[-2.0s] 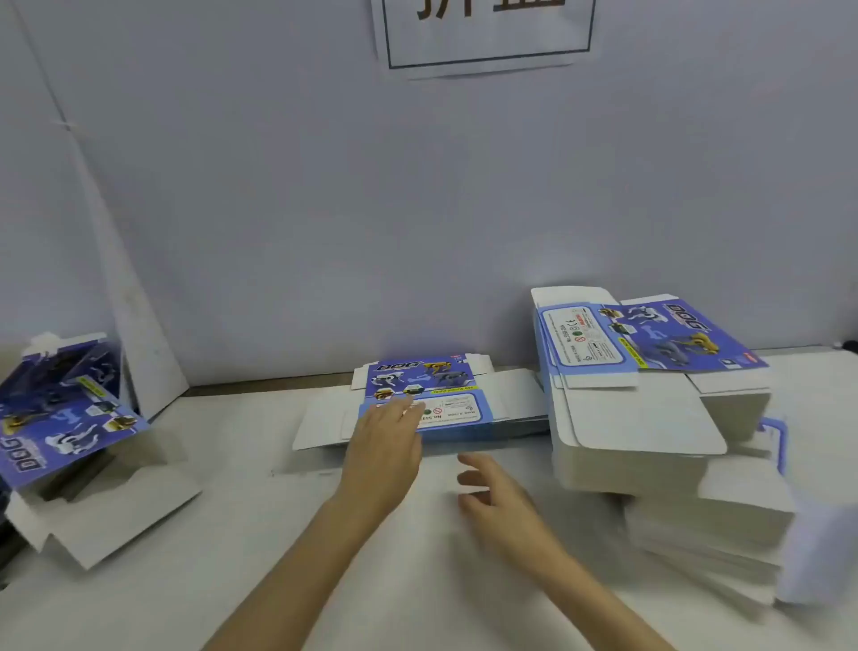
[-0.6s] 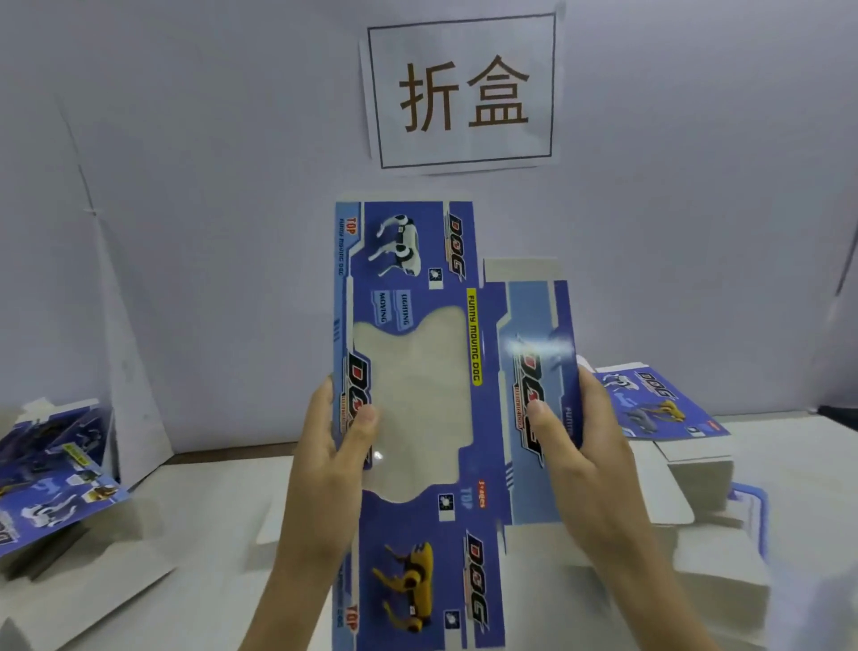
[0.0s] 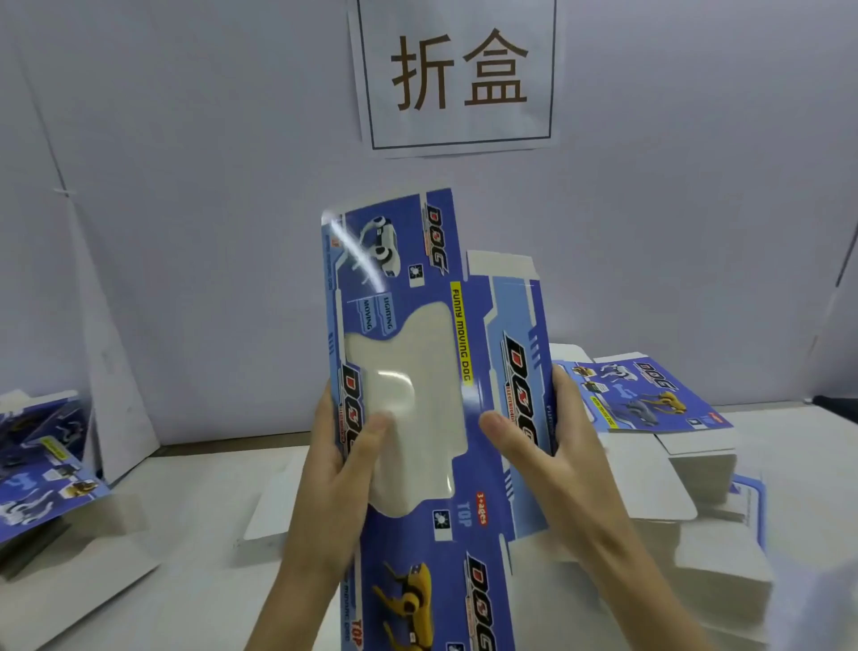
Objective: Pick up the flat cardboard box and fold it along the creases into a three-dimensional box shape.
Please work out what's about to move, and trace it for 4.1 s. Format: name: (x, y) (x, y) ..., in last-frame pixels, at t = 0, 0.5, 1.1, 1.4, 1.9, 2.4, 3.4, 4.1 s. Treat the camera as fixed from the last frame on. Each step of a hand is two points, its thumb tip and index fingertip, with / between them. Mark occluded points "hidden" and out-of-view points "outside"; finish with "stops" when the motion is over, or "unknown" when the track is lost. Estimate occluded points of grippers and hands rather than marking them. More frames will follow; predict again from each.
blue robot dog cardboard box: (436, 416) (440, 414) (455, 433) (455, 436) (444, 438) (407, 385) (447, 445) (438, 457)
left hand: (378, 417)/(359, 367) (395, 419)/(353, 355) (419, 462)/(374, 417) (394, 449)/(370, 412) (384, 445)/(363, 414) (509, 461)/(419, 349) (447, 505)/(397, 397) (423, 441)/(411, 391)
right hand: (494, 423)/(510, 362) (499, 426)/(515, 358) (491, 444)/(490, 424) (516, 419)/(504, 411) (505, 427)/(491, 418) (379, 497)/(419, 380) (545, 382)/(482, 384) (494, 489)/(459, 413)

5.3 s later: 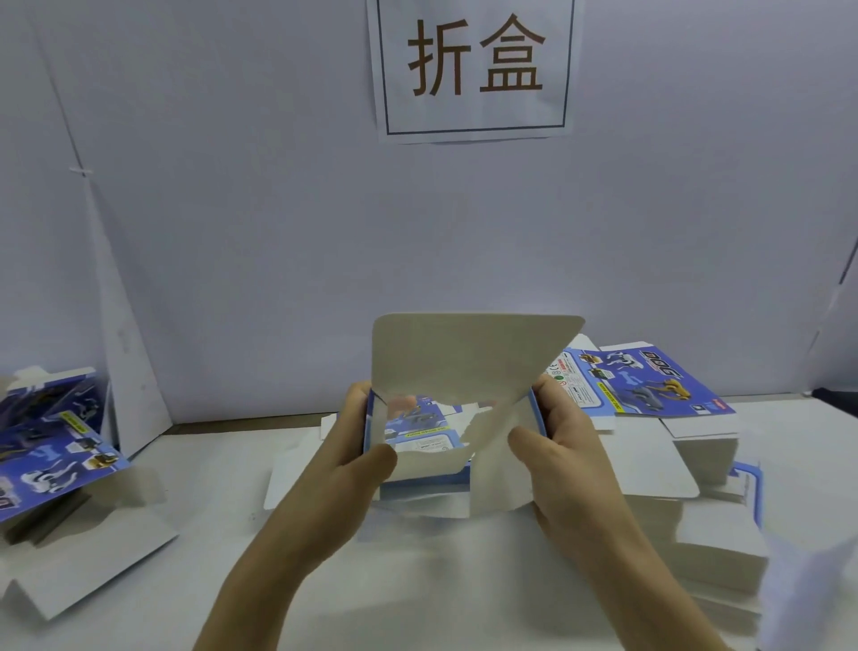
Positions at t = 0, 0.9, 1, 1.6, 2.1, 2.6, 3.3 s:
blue robot dog cardboard box: (456, 436) (441, 443) (435, 442) (422, 449) (403, 461) stops
left hand: (389, 463)/(418, 394) (538, 527)/(447, 335) (519, 527)/(458, 348) (513, 511)/(462, 387) (510, 533)/(483, 416) (504, 532)/(474, 426) (497, 519)/(454, 407)
right hand: (508, 442)/(480, 386) (525, 394)/(520, 398) (536, 375)/(547, 348) (511, 427)/(464, 395) (487, 445)/(479, 350) (522, 387)/(514, 383) (489, 410)/(474, 379)

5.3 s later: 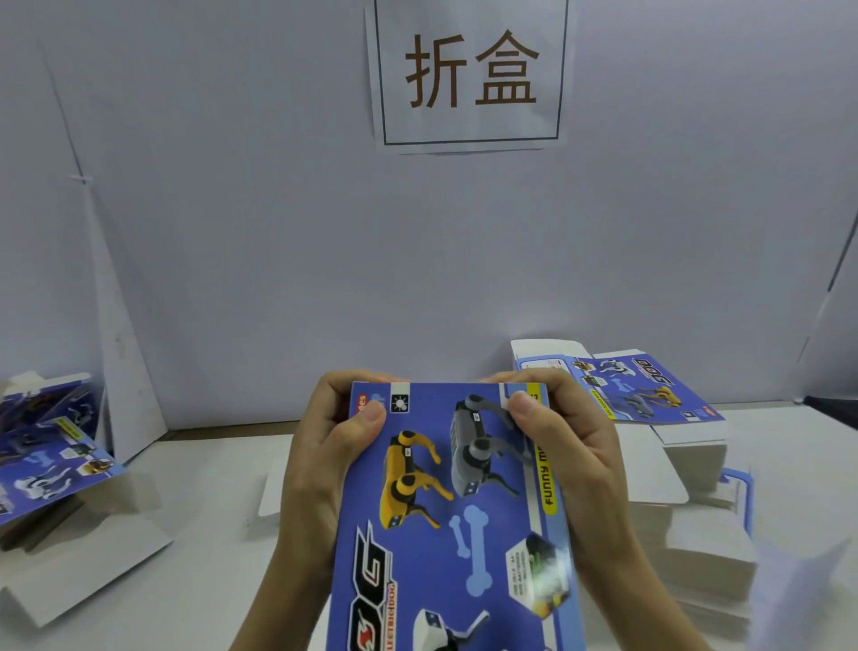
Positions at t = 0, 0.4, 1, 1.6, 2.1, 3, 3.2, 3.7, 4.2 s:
blue robot dog cardboard box: (453, 530) (447, 485) (439, 427) (481, 398) (473, 409) (319, 354) (362, 357) (348, 355) (355, 342)

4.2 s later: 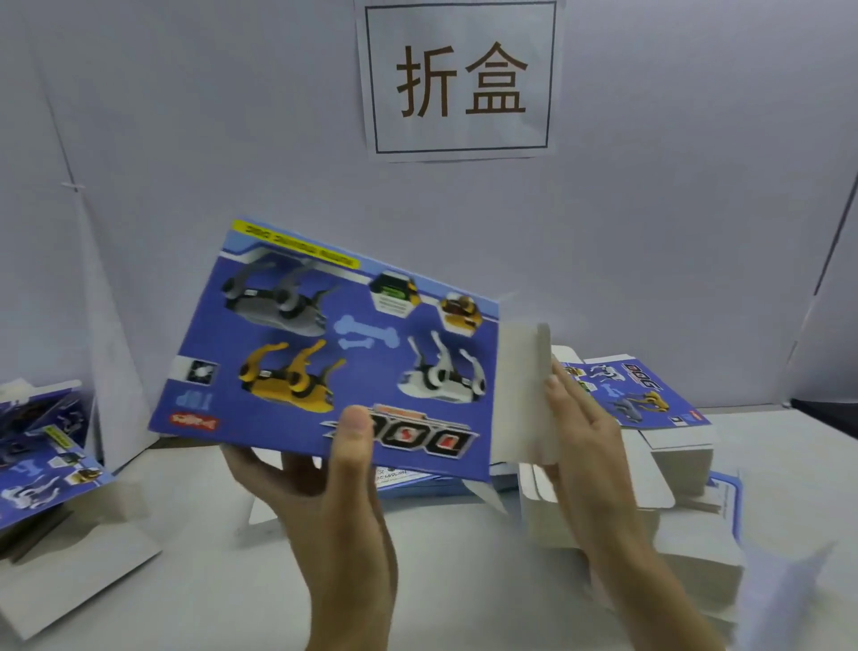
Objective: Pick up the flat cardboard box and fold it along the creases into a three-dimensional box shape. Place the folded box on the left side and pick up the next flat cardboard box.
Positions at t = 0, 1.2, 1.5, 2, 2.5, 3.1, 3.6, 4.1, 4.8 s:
blue robot dog cardboard box: (338, 352) outside outside outside outside hidden hidden hidden hidden
blue robot dog cardboard box: (395, 472) (395, 472) (380, 460) (372, 451) (418, 382) (421, 391) (437, 408) (448, 421) (441, 420)
left hand: (356, 407)/(248, 385) outside (310, 484)/(318, 461) (307, 464)/(318, 438) (333, 392)/(319, 351) (351, 399)/(329, 357) (385, 408)/(396, 380) (435, 469)/(388, 407) (396, 436)/(364, 409)
right hand: (538, 378)/(529, 347) (380, 478)/(382, 436) (401, 489)/(382, 455) (427, 459)/(411, 417) (514, 380)/(513, 348) (500, 391)/(499, 359) (446, 437)/(443, 423) (488, 412)/(484, 421) (515, 396)/(489, 394)

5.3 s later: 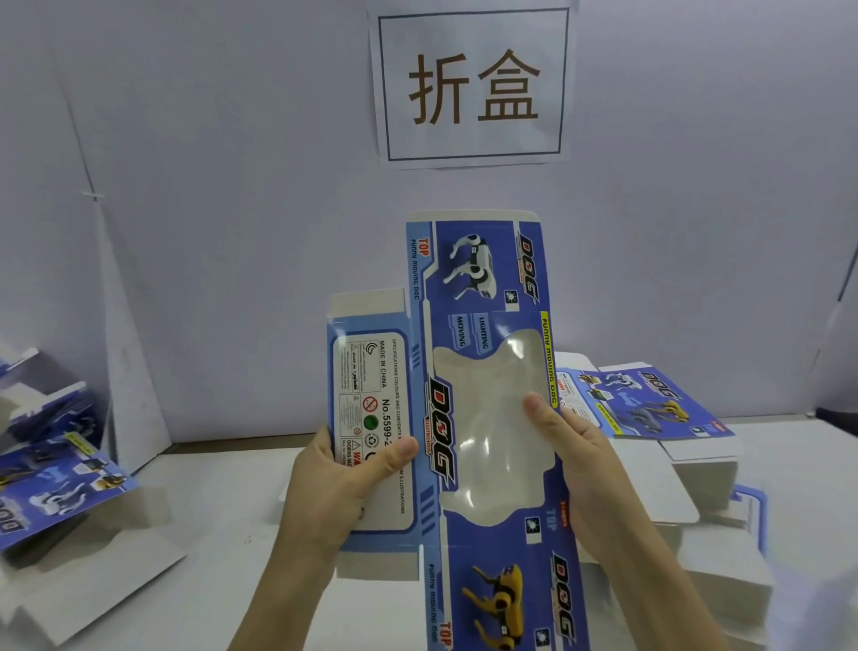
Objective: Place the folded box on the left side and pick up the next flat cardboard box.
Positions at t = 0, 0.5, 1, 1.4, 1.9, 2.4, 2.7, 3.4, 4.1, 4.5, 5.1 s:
blue robot dog cardboard box: (456, 430) (481, 414) (428, 411) (456, 456) (483, 435) (469, 439) (466, 448) (464, 450) (415, 434) (412, 443) (402, 454)
left hand: (409, 446)/(374, 416) (437, 436)/(408, 376) (376, 420)/(374, 386) (427, 429)/(394, 384) (394, 449)/(422, 409) (448, 450)/(416, 372) (422, 450)/(422, 388) (444, 420)/(354, 350) (475, 512)/(395, 355) (484, 514)/(421, 366) (474, 522)/(435, 378)
right hand: (531, 410)/(504, 406) (529, 396)/(512, 393) (493, 410)/(511, 370) (481, 448)/(478, 389) (577, 398)/(507, 384) (515, 430)/(484, 395) (506, 456)/(479, 419) (495, 432)/(488, 409) (576, 368)/(580, 354) (583, 370)/(545, 384) (530, 407)/(514, 376)

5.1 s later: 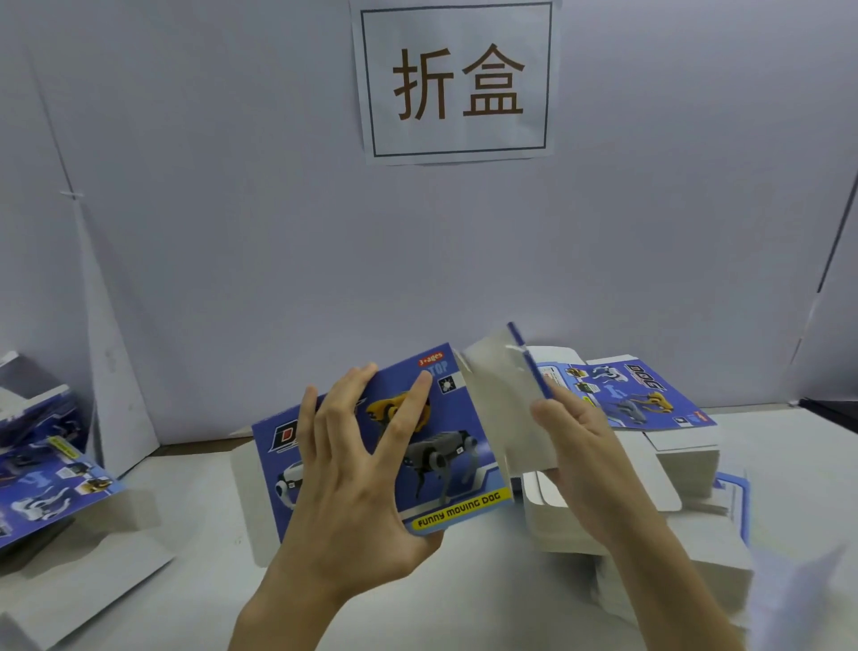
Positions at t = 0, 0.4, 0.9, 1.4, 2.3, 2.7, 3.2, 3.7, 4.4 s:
blue robot dog cardboard box: (389, 450) (392, 447) (387, 443) (389, 443) (397, 440) (418, 423) (379, 448) (410, 480) (446, 525)
left hand: (461, 516)/(421, 373) (465, 508)/(416, 371) (458, 501)/(407, 366) (467, 502)/(418, 371) (469, 523)/(392, 363) (489, 458)/(361, 338) (491, 486)/(385, 350) (439, 426)/(340, 333) (361, 428)/(365, 396)
right hand: (516, 400)/(499, 370) (542, 366)/(523, 363) (486, 395)/(465, 342) (490, 395)/(469, 348) (511, 372)/(489, 364) (550, 365)/(510, 331) (461, 389)/(439, 349) (490, 397)/(476, 375) (506, 392)/(485, 380)

